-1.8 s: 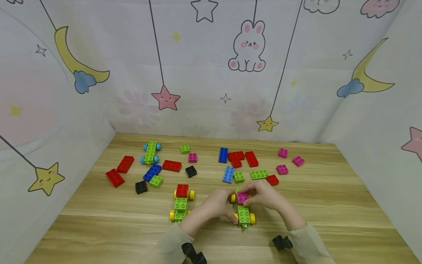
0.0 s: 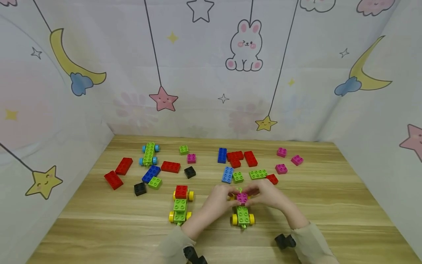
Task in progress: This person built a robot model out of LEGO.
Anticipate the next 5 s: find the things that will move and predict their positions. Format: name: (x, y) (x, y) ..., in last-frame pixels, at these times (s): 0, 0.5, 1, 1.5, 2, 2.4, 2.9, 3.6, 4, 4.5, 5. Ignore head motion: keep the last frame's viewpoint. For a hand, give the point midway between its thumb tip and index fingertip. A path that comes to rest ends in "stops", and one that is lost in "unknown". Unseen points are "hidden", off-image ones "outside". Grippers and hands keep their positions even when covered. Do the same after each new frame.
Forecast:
long lime green plate: (258, 174) (258, 174) (258, 174) (258, 174) (258, 174) (258, 174) (257, 174) (257, 174) (257, 174) (254, 169) (248, 175)
right hand: (238, 197) (239, 197) (239, 197) (251, 185) (260, 172) (256, 170) (253, 172) (252, 173) (251, 173) (248, 170) (243, 176)

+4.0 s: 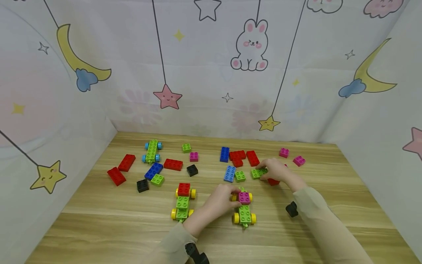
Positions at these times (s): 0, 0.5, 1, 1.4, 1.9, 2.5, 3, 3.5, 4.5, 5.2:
long lime green plate: (259, 173) (256, 168) (250, 174) (245, 179) (242, 185) (242, 187) (245, 187) (246, 190) (248, 199) (248, 201)
right hand: (253, 172) (250, 169) (245, 175) (242, 181) (237, 186) (238, 182) (243, 184) (240, 189) (240, 199) (241, 200)

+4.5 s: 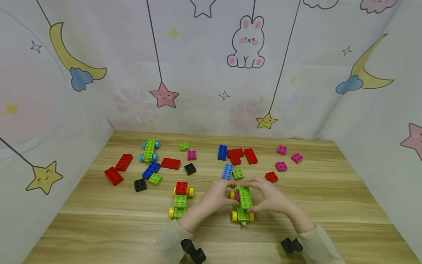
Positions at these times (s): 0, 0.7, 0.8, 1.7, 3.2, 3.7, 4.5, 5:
left hand: (234, 193) (234, 196) (234, 196) (233, 201) stops

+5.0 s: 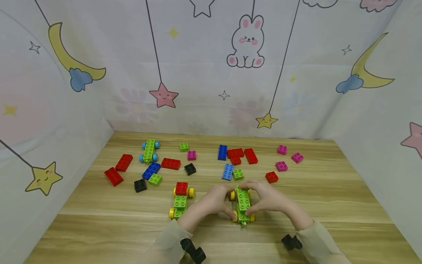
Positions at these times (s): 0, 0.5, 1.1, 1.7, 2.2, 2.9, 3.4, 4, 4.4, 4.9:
right hand: (237, 199) (239, 180) (239, 159) (234, 158) (232, 159) (232, 160) stops

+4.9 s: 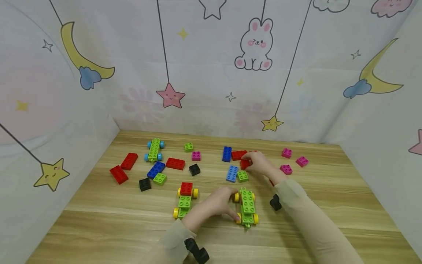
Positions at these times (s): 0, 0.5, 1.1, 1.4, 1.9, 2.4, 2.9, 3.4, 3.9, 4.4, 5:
small red square brick: (245, 164) (247, 163) (250, 159) (251, 166) (250, 183) (249, 191) stops
right hand: (240, 163) (240, 163) (244, 158) (246, 165) (244, 182) (242, 190) stops

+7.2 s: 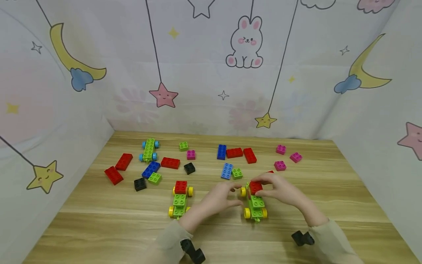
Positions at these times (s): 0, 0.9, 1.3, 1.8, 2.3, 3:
green toy car base with yellow wheels: (255, 208) (269, 204) stops
long lime green plate: (257, 199) (271, 195) stops
small red square brick: (256, 188) (270, 184) stops
left hand: (239, 193) (231, 204) (228, 205) (225, 208) stops
right hand: (248, 186) (264, 183) (263, 182) (262, 182) (255, 174) (227, 163)

